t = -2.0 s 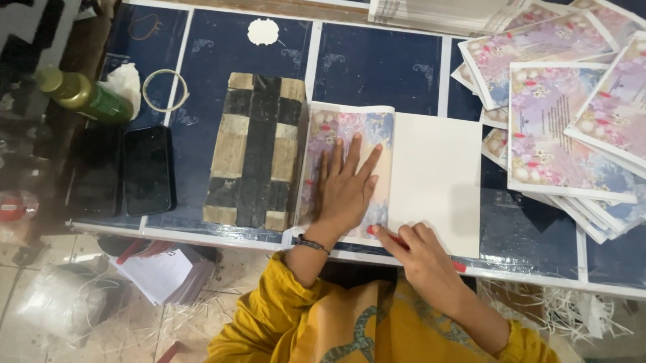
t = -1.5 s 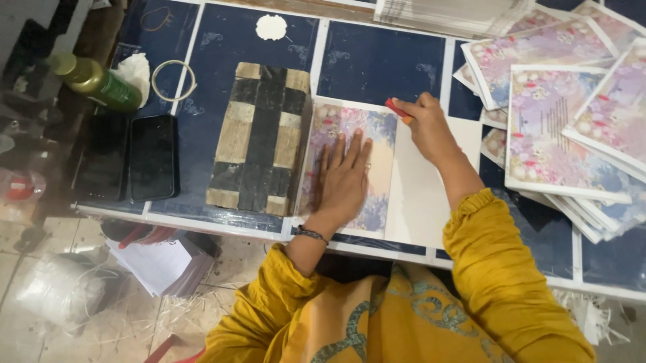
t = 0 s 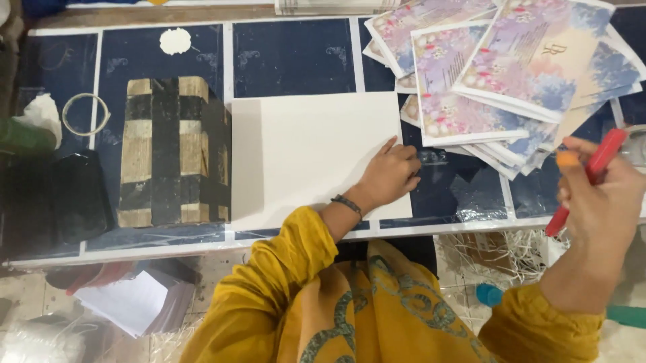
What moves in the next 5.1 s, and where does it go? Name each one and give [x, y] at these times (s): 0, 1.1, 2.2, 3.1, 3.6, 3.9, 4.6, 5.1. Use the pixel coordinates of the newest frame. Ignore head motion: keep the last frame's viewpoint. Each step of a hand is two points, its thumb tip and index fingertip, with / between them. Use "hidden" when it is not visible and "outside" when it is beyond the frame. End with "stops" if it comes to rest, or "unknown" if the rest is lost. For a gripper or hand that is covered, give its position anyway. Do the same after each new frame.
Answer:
red creasing tool: [586, 182] [462, 172] [494, 189] [507, 198] [415, 170] [322, 164] [323, 179] [346, 212]
floral printed card sheet: [318, 159] [318, 159] [318, 159] [327, 154] [322, 149] [261, 157] [245, 164] [239, 154]
left hand: [417, 179]/[412, 176] [406, 171]/[400, 147] [410, 160]/[403, 135] [408, 172]/[404, 154] [317, 161]/[323, 128] [255, 170]/[256, 146] [291, 163]/[287, 138] [298, 163]/[298, 135]
right hand: [565, 151]/[567, 141] [436, 159]/[445, 147] [475, 165]/[470, 163] [489, 176]/[482, 169] [390, 175]/[398, 166] [297, 177]/[304, 141] [294, 181]/[294, 149] [332, 218]/[299, 206]

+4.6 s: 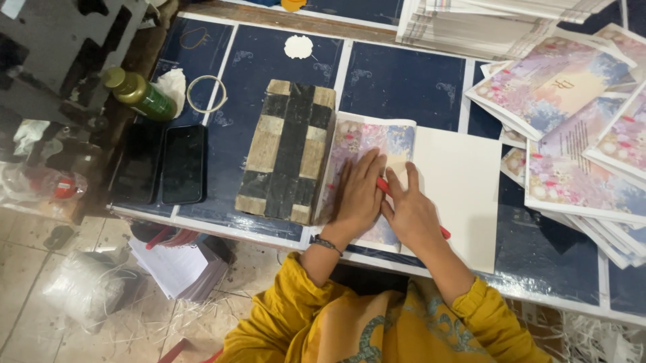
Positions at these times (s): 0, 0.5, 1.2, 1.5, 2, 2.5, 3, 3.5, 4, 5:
red creasing tool: [413, 209] [433, 248] [436, 271] [418, 231] outside outside [497, 210] [409, 201] [410, 201] [437, 149]
floral printed card sheet: [368, 182] [365, 180] [365, 181] [362, 174] outside outside stops
floral printed card sheet: [457, 197] [457, 197] [457, 197] [457, 197] [457, 197] [409, 190] [419, 184] [369, 176] stops
left hand: [382, 184]/[385, 159] [390, 186]/[397, 160] [377, 190]/[384, 156] [387, 177]/[389, 159] [501, 213]/[495, 199] [507, 216]/[491, 189] [401, 188]/[418, 162] [361, 194]/[363, 161] [374, 181]/[382, 155] [385, 183]/[389, 156]
right hand: [383, 203]/[389, 171] [414, 250]/[386, 229] [411, 250]/[407, 238] [391, 212]/[403, 223] outside outside [476, 213]/[477, 195] [370, 196]/[386, 166] [377, 198]/[384, 166] [421, 140]/[402, 130]

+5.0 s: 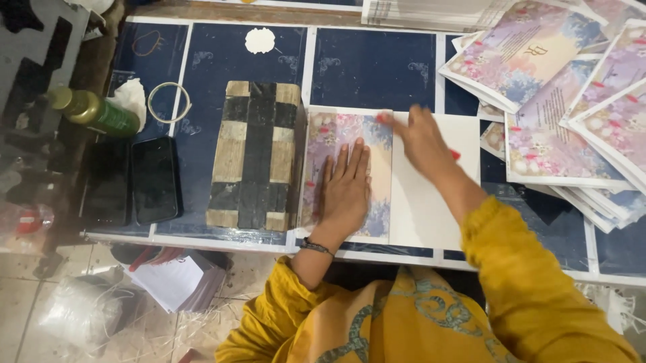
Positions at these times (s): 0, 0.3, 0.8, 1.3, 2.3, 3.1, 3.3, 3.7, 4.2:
red creasing tool: [418, 136] [417, 210] [399, 222] outside [591, 211] [636, 241] [641, 247] [642, 250] [608, 239]
floral printed card sheet: [348, 173] [349, 175] [351, 173] outside [580, 36] stops
floral printed card sheet: [429, 197] [429, 197] [429, 197] [429, 197] [429, 197] [429, 197] [429, 197] [439, 194] [400, 195]
left hand: [369, 178]/[369, 149] [367, 188]/[368, 150] [360, 173]/[364, 155] [495, 193]/[486, 178] [482, 198]/[481, 176] [482, 199]/[481, 172] [487, 198]/[482, 169] [489, 189]/[492, 186] [485, 189]/[486, 192]
right hand: [400, 128]/[380, 120] [370, 190]/[394, 205] [371, 212]/[379, 214] outside [560, 186]/[563, 170] [617, 217]/[612, 201] [619, 220]/[617, 204] [625, 221]/[618, 209] [587, 214]/[579, 202]

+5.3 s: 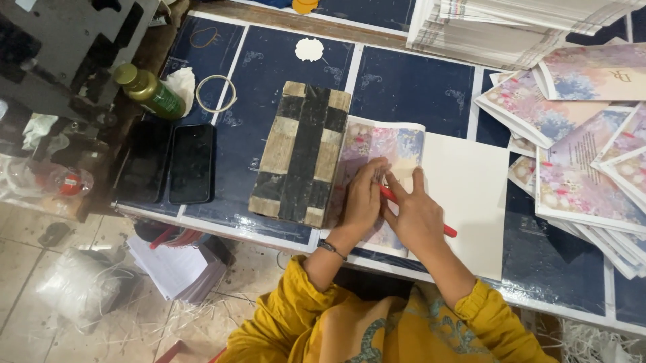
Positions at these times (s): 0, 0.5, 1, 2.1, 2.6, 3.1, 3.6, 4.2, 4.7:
red creasing tool: [417, 211] [450, 253] [451, 146] outside outside [462, 203] [417, 212] [447, 251] [457, 154]
floral printed card sheet: [380, 187] [377, 185] [371, 184] outside [618, 135] stops
floral printed card sheet: [466, 202] [466, 202] [466, 202] [466, 202] [453, 203] [428, 189] [379, 187] stops
left hand: [372, 183]/[387, 164] [406, 190]/[411, 164] [393, 190]/[402, 165] [487, 199]/[494, 201] [511, 217]/[506, 207] [387, 185]/[405, 168] [374, 191]/[382, 172] [410, 195]/[410, 167] [398, 192]/[404, 167]
right hand: [381, 206]/[387, 176] [411, 226]/[423, 254] [431, 136]/[421, 122] outside outside [436, 209]/[448, 187] [384, 206]/[389, 175] [438, 247]/[424, 215] [438, 145]/[422, 130]

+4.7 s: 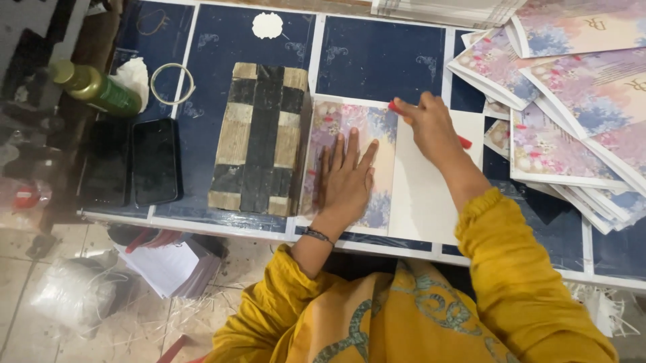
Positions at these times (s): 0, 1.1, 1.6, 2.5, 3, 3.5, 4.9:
red creasing tool: [430, 124] outside outside [394, 172] [392, 186] [425, 237] [425, 215]
floral printed card sheet: [351, 166] outside [624, 140] stops
floral printed card sheet: [426, 192] [426, 192] [417, 186] [354, 171] [342, 172] [346, 165] [375, 160]
left hand: [372, 170]/[376, 143] [449, 167]/[451, 162] [485, 187]/[472, 166] [341, 165]/[350, 139] [347, 163]/[361, 141] [380, 167]/[380, 139] [366, 158]/[367, 136]
right hand: [410, 116]/[393, 103] [632, 181]/[638, 187] outside [366, 183]/[382, 145] [357, 192]/[365, 152] [410, 228]/[395, 200] [402, 191]/[409, 202]

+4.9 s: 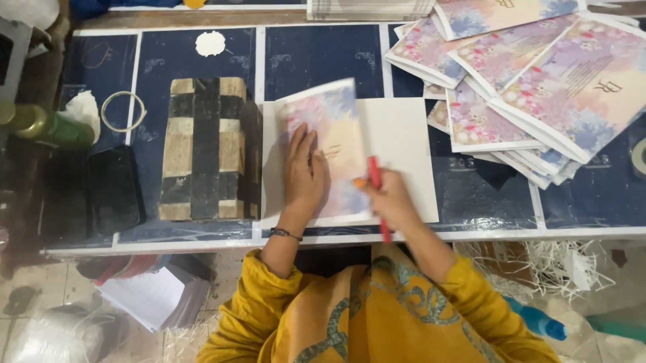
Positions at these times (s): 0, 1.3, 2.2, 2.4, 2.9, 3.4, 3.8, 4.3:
red creasing tool: [380, 199] [339, 166] [378, 202] [379, 207] [366, 149] [365, 207] [527, 160] [561, 191]
floral printed card sheet: [325, 153] [461, 47] stops
floral printed card sheet: [399, 151] [313, 161] [303, 167] [304, 166] [302, 165] [303, 166] [484, 83] [576, 83]
left hand: [317, 153]/[314, 132] [288, 169]/[287, 142] [330, 163]/[328, 136] [325, 162]/[326, 136] [316, 161]/[313, 136] [311, 164]/[311, 142] [376, 149]/[378, 141] [436, 167]/[425, 154]
right hand: [355, 179]/[363, 188] [315, 179]/[324, 143] [350, 199]/[339, 182] [359, 216]/[337, 202] [324, 137]/[348, 140] [336, 193]/[347, 183] [502, 137]/[512, 143] [537, 158]/[541, 150]

